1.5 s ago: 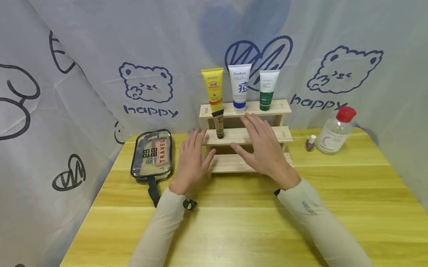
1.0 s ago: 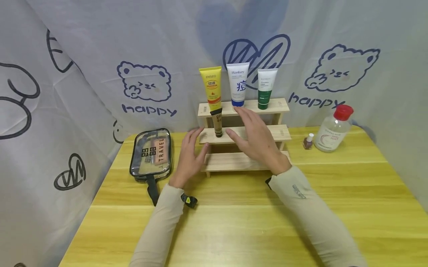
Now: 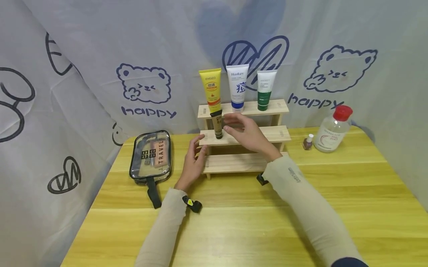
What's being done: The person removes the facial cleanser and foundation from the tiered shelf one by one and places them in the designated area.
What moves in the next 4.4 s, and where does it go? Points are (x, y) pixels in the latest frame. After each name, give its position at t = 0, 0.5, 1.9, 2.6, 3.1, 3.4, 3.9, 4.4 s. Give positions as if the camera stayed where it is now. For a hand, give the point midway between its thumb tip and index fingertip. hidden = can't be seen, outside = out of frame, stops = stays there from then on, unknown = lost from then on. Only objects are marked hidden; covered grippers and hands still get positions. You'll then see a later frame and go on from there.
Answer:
small beige foundation tube with black cap: (217, 124) (217, 125) (242, 126) (278, 135) (298, 144) (303, 147) (302, 153) (299, 161)
right hand: (222, 122) (214, 124) (235, 127) (269, 136) (290, 144) (295, 145) (295, 151) (292, 154)

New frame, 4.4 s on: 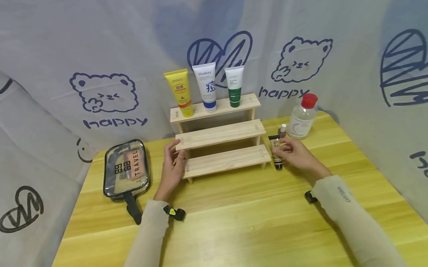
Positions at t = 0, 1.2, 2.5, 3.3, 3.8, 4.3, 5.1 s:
right hand: (269, 146) (267, 149) (268, 143) (251, 116) (243, 97) (236, 90) (233, 90)

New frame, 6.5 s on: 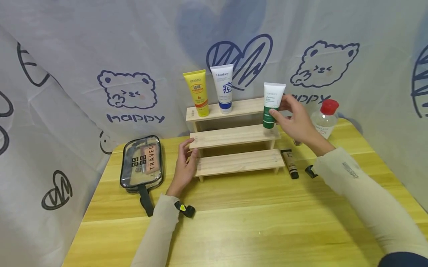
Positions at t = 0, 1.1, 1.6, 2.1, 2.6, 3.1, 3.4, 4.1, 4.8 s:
white and green facial cleanser tube: (272, 105) (293, 150) (294, 167) (295, 184) (299, 197) (297, 202) (294, 200) stops
right hand: (268, 107) (286, 148) (289, 165) (289, 179) (292, 192) (292, 192) (289, 190) (292, 180) (273, 153)

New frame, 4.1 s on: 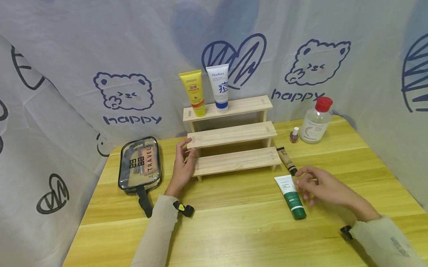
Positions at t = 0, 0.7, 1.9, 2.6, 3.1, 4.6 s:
right hand: (289, 177) (269, 150) (240, 112) (235, 91) (229, 86) (217, 87)

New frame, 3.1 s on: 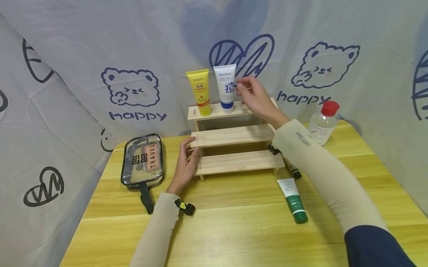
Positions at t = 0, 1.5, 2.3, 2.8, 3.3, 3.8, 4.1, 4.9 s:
white and blue facial cleanser tube: (226, 88) (225, 92) (230, 99) (242, 105) (259, 116) (275, 129) (281, 143) (301, 165)
right hand: (235, 86) (223, 87) (228, 93) (239, 100) (254, 106) (269, 120) (274, 131) (294, 150)

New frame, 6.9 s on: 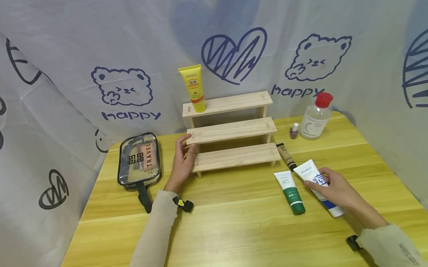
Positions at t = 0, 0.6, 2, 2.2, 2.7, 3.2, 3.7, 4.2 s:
white and blue facial cleanser tube: (320, 188) (312, 193) (309, 194) stops
right hand: (304, 175) (302, 176) (285, 146) (276, 138) (251, 122) (237, 111) (225, 100) (207, 89)

